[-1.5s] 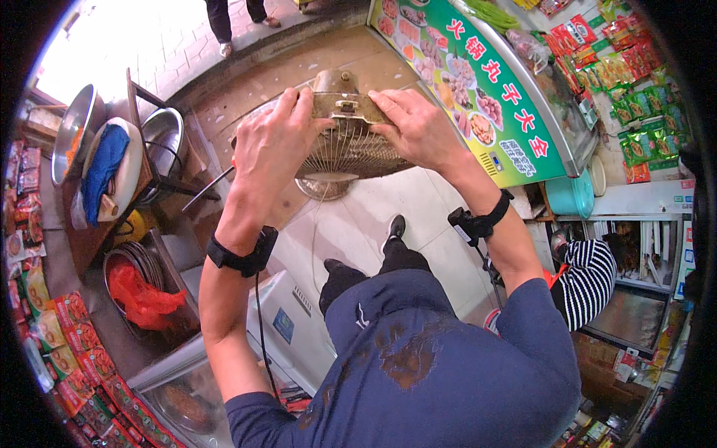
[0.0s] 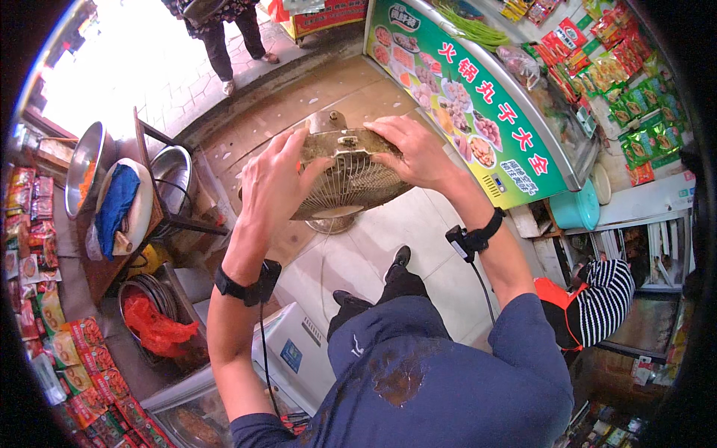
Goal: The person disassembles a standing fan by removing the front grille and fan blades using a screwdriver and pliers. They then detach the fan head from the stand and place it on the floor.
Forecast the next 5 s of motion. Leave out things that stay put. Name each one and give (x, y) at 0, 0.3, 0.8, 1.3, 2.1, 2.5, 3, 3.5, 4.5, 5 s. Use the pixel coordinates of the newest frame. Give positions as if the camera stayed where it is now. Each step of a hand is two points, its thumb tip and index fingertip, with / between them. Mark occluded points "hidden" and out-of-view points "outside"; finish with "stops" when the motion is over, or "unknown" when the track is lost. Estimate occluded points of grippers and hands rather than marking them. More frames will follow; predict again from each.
dusty standing fan: (338, 171) (334, 176) (320, 179) (316, 180) (328, 178) (321, 182) (320, 179) (319, 180) (325, 195) (330, 224)
orange-handled screwdriver: (298, 168) (271, 194) (233, 207) (225, 202) (231, 218) (203, 246) (215, 242) (212, 234) (272, 217) (265, 258)
left hand: (323, 161)/(305, 133) (296, 182)/(279, 154) (265, 187)/(253, 165) (250, 204)/(238, 171) (250, 213)/(238, 192) (209, 217)/(202, 196) (205, 205)/(201, 182) (109, 238)/(143, 199) (290, 216)/(289, 174) (298, 271)/(290, 237)
right hand: (372, 159)/(368, 124) (370, 169)/(364, 131) (368, 174)/(354, 141) (348, 192)/(345, 141) (373, 200)/(363, 138) (372, 205)/(370, 148) (373, 189)/(373, 153) (371, 189)/(371, 151) (400, 208)/(407, 179) (402, 243)/(406, 220)

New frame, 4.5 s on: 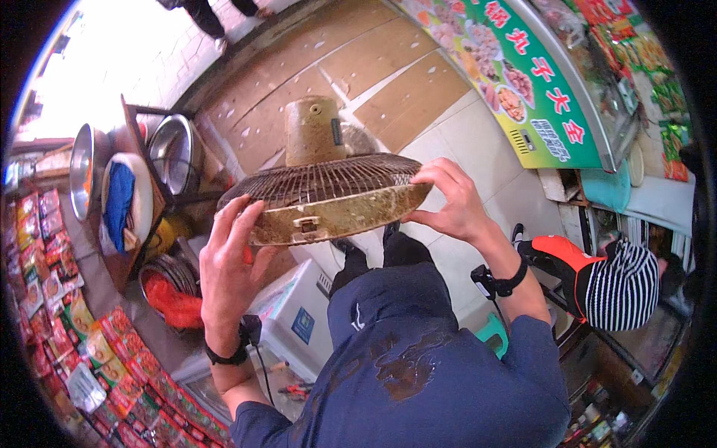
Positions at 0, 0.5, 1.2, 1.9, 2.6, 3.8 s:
dusty standing fan: (322, 185) (330, 212) (316, 212) (285, 239) (314, 227) (317, 170)
orange-handled screwdriver: (248, 256) (250, 291) (255, 327) (250, 318) (353, 327) (304, 335)
left hand: (269, 245)/(258, 202) (292, 285)/(278, 257) (259, 301)/(254, 296) (252, 301)/(257, 302) (328, 309)/(324, 306) (297, 320)/(293, 317)
right hand: (405, 215)/(415, 180) (408, 248)/(413, 226) (397, 268)/(395, 223) (381, 257)/(381, 239) (330, 172)/(298, 152) (359, 183)/(347, 161)

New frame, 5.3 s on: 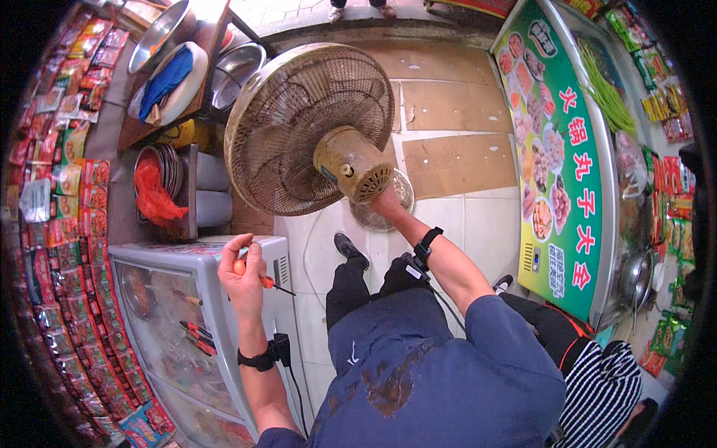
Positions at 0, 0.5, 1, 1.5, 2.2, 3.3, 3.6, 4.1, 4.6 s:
dusty standing fan: (323, 140) (326, 151) (334, 153) (369, 164) (307, 156) (278, 137) (279, 138) (278, 139) (317, 150)
orange-handled screwdriver: (264, 280) (223, 184) (244, 203) (301, 267) (258, 243) (283, 214) (288, 217) (275, 210) (274, 213)
left hand: (255, 245)/(250, 236) (254, 179)/(227, 143) (273, 196)/(250, 153) (343, 255)/(303, 209) (321, 287)/(327, 220) (328, 245)/(342, 192) (331, 240)/(348, 195) (310, 237)/(321, 191) (315, 231)/(327, 194)
right hand: (357, 193)/(359, 178) (362, 207)/(367, 178) (363, 200)/(367, 176) (378, 200)/(378, 181) (361, 201)/(403, 145) (394, 194)/(439, 147) (399, 202)/(434, 148) (424, 205)/(466, 152) (512, 231)/(542, 185)

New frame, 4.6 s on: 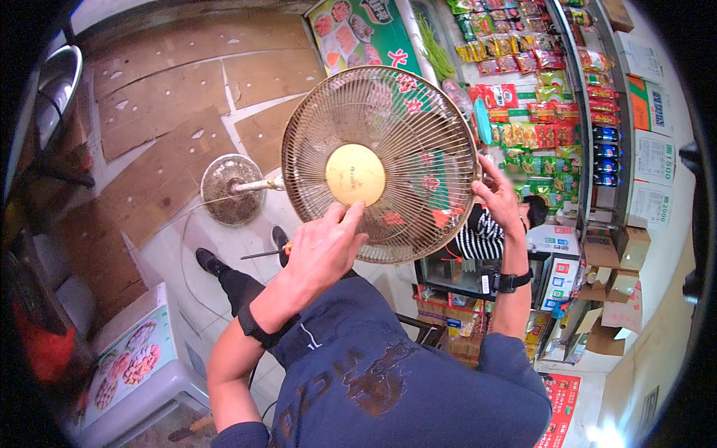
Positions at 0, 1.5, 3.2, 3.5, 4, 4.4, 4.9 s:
dusty standing fan: (370, 168) (401, 165) (411, 164) (408, 159) stops
orange-handled screwdriver: (285, 250) hidden (328, 173) (322, 186) (310, 212) (317, 207) (326, 221)
left hand: (362, 240)/(361, 204) (328, 172)/(330, 176) (337, 173)/(340, 162) (330, 173)/(335, 161) (322, 173)/(325, 175) (326, 172)/(327, 178) (341, 189)/(344, 187)
right hand: (472, 185)/(476, 156) (504, 176)/(499, 164) (507, 178)/(500, 169) (499, 174)/(493, 164) (489, 158)/(484, 150) (494, 145)/(486, 140) (499, 142)/(489, 138)

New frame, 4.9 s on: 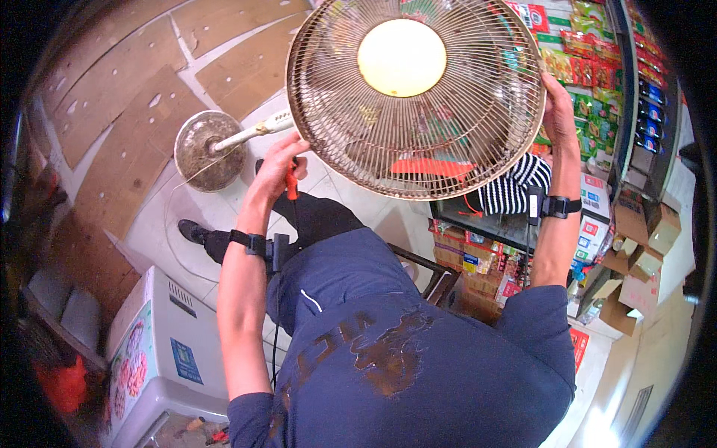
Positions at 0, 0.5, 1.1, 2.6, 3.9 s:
dusty standing fan: (403, 90) (404, 90) (402, 95) (226, 146) (242, 107)
orange-handled screwdriver: (292, 188) (299, 195) (332, 237) (234, 358) hidden
left hand: (307, 143)/(315, 136) (313, 147)/(320, 139) (354, 194)/(344, 213) (221, 292)/(131, 347) (205, 236)/(74, 238)
right hand: (545, 75)/(530, 67) (545, 71)/(531, 63) (543, 58)/(525, 48) unknown

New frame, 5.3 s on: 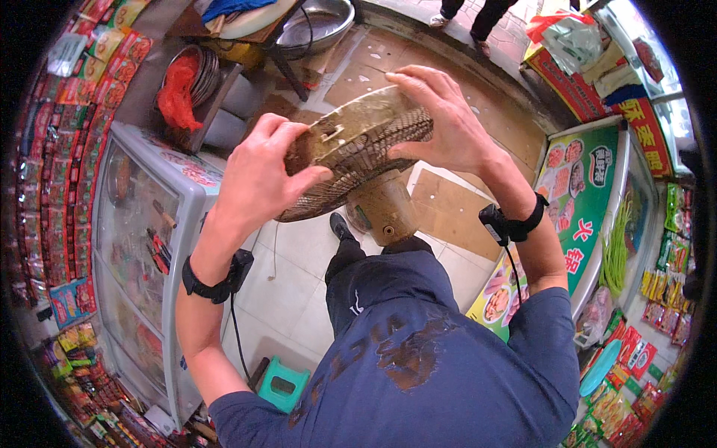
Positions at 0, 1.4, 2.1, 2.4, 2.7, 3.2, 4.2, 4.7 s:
dusty standing fan: (358, 162) (336, 156) (335, 150) (346, 151) (352, 149) (359, 155) (402, 209) (420, 213)
orange-handled screwdriver: hidden (241, 244) (218, 237) (219, 208) (225, 196) (241, 184) hidden hidden
left hand: (318, 170)/(302, 130) (206, 181)/(218, 186) (195, 169)/(208, 147) (227, 149)/(242, 134) (244, 152)/(269, 149) (267, 140)/(288, 152) (331, 242)/(368, 224) (348, 248)/(383, 219)
right hand: (400, 144)/(397, 74) (403, 213)/(399, 217) (401, 226)/(398, 228) (366, 237)/(390, 216) (351, 218)/(382, 209) (361, 197)/(381, 192) unknown

